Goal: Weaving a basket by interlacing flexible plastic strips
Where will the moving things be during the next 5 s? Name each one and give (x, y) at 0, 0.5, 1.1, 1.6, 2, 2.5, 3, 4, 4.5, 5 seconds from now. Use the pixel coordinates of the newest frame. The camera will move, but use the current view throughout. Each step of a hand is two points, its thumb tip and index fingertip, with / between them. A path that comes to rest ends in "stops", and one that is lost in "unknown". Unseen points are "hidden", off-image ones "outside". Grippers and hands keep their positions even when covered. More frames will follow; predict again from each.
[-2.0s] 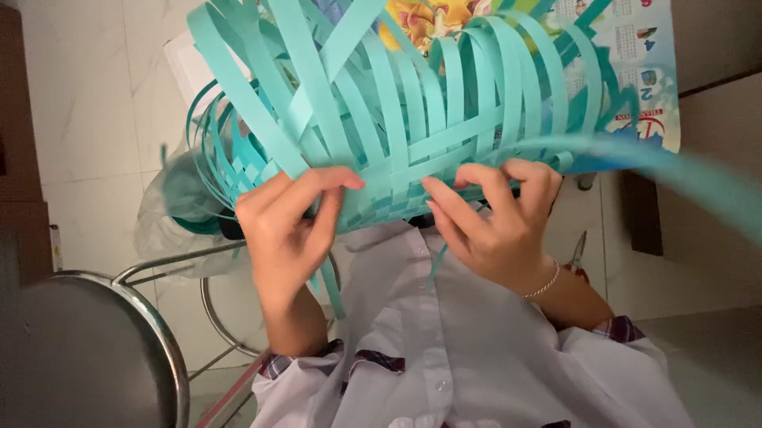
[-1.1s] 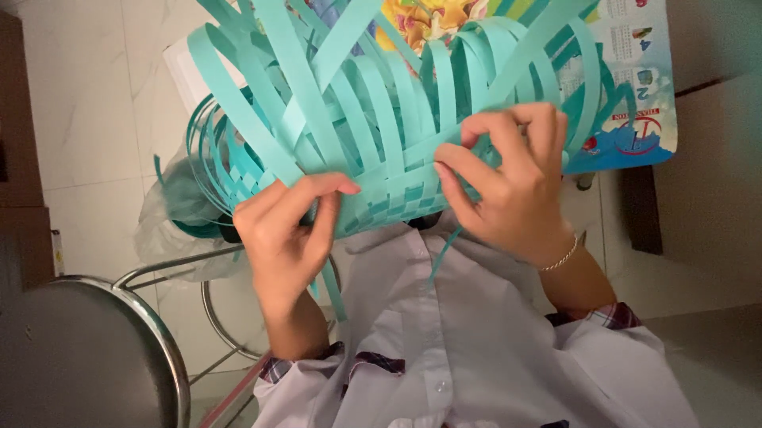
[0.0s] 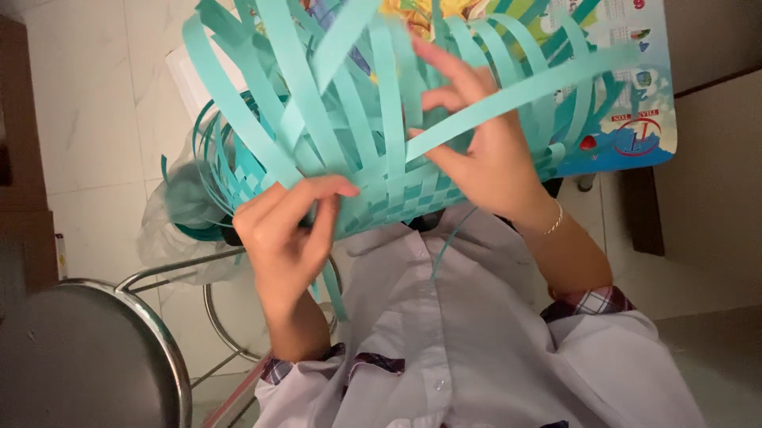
left hand: (319, 188)/(351, 196) (315, 166)/(342, 178) (330, 182)/(359, 190) (329, 185)/(360, 193) (314, 194)/(348, 202) (314, 198)/(350, 205) (312, 200)/(347, 204) (325, 190)/(350, 201) (323, 185)/(346, 197) (310, 173)/(336, 185)
right hand: (409, 129)/(417, 44) (449, 165)/(447, 111) (450, 144)/(473, 174) (443, 122)/(432, 131) (500, 134)/(489, 126) (449, 153)/(444, 126) (442, 137)/(447, 158) (440, 134)/(460, 169) (451, 153)/(455, 160) (382, 213)/(409, 166)

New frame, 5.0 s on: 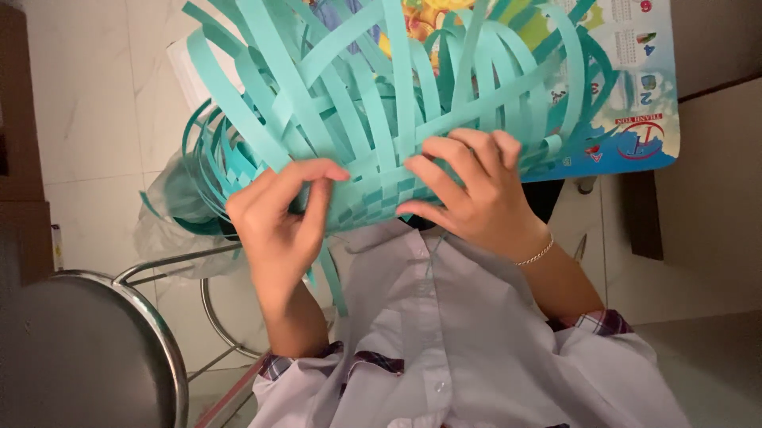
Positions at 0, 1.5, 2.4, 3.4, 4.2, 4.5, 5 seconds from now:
left hand: (314, 168)/(341, 181) (316, 175)/(340, 185) (316, 178)/(343, 191) (316, 180)/(345, 193) (319, 185)/(351, 193) (328, 185)/(357, 194) (326, 184)/(354, 193)
right hand: (385, 211)/(414, 163) (441, 161)/(436, 168) (432, 140)/(422, 122) (461, 126)/(448, 121) (449, 85)/(453, 51) (481, 52)/outside (481, 33)/(487, 32)

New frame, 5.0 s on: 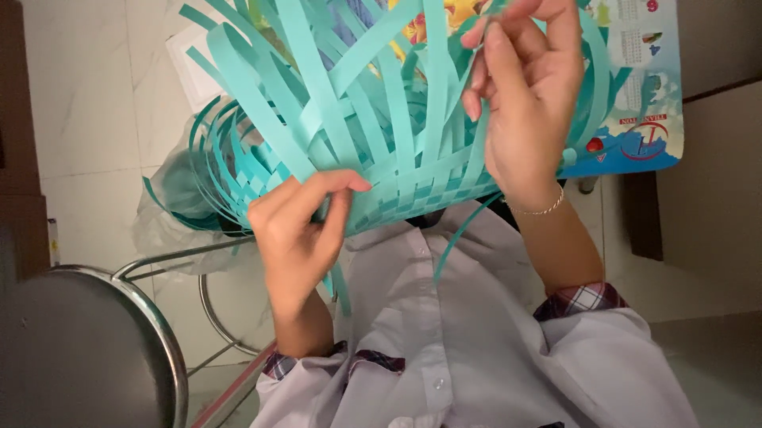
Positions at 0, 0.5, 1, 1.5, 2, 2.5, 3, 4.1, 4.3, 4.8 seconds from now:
left hand: (333, 181)/(362, 190) (338, 186)/(367, 196) (340, 188)/(369, 198) (335, 180)/(364, 190) (328, 178)/(357, 187) (318, 181)/(348, 190) (321, 186)/(350, 199) (317, 182)/(348, 191) (325, 185)/(356, 194) (315, 182)/(347, 188)
right hand: (496, 28)/(503, 27) (432, 46)/(438, 38) (410, 68)/(442, 30) (476, 90)/(436, 71) (475, 111)/(482, 74) (483, 140)/(466, 139) (489, 117)/(468, 113) (441, 146)/(520, 103) (469, 127)/(462, 162) (478, 148)/(490, 141)

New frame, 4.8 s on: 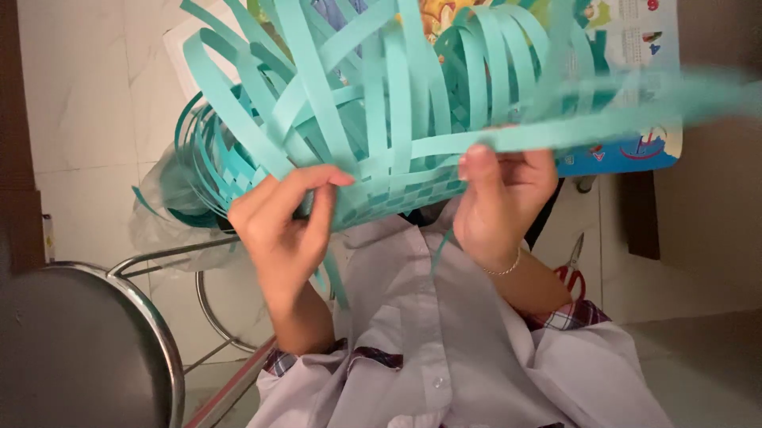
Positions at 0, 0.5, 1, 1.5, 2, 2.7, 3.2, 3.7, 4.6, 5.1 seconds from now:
partly woven teal plastic strip basket: (391, 130) (391, 129) (390, 131) (395, 131) (393, 131) (393, 131) (396, 128) (393, 126) (389, 120) (367, 118)
left hand: (314, 179)/(345, 185) (311, 176)/(342, 182) (305, 178)/(333, 188) (309, 181)/(339, 190) (310, 184)/(340, 194) (302, 188)/(335, 194) (316, 179)/(338, 195) (317, 178)/(338, 195) (314, 175)/(335, 193) (341, 168)/(355, 150)
right hand: (479, 145)/(490, 138) (478, 192)/(481, 169) (522, 129)/(508, 115) (556, 95)/(570, 84) (499, 161)/(490, 155) (506, 145)/(520, 145) (456, 426)/outside outside outside (606, 420)/(613, 424)

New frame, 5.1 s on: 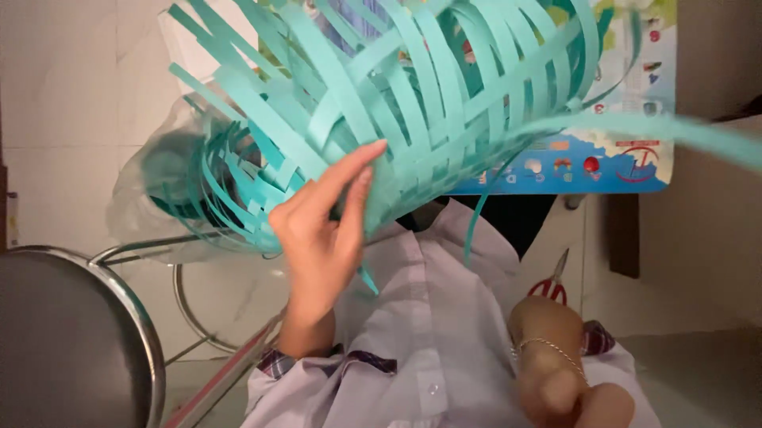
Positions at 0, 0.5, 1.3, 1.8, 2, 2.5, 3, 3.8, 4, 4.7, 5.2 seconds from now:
left hand: (362, 169)/(378, 152) (379, 203)/(367, 185) (367, 199)/(350, 188) (348, 213)/(378, 183) (353, 214)/(332, 198) (326, 178)/(333, 166) (342, 192)/(340, 195) (325, 212)/(340, 212) (328, 194)/(351, 197) (343, 181)/(366, 175) (354, 155)/(359, 144)
right hand: (600, 427)/outside (415, 201)/(417, 171) (381, 203)/(404, 186) (380, 195)/(420, 195) (381, 188)/(406, 187) (385, 187)/(391, 175) (390, 186)/(392, 171) (394, 173)/(395, 163) (396, 171)/(399, 162) (397, 176)/(403, 166) (401, 171)/(399, 164)

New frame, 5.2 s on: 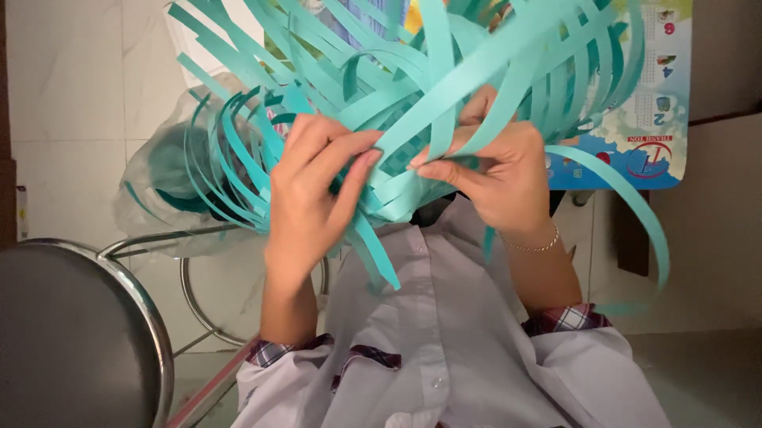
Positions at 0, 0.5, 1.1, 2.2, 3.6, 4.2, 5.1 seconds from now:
partly woven teal plastic strip basket: (411, 113) (402, 115) (400, 118) (409, 121) (418, 126) (415, 126) (422, 127)
left hand: (372, 147)/(377, 137) (384, 158)/(384, 153) (384, 174)/(388, 168) (402, 173)/(380, 191) (411, 180)/(406, 172) (402, 181)/(403, 171) (400, 198)/(419, 198)
right hand: (417, 165)/(415, 158) (423, 168)/(412, 170) (435, 183)/(415, 181) (446, 139)/(447, 117) (444, 161)/(432, 175) (440, 157)/(435, 174) (453, 119)/(440, 88)

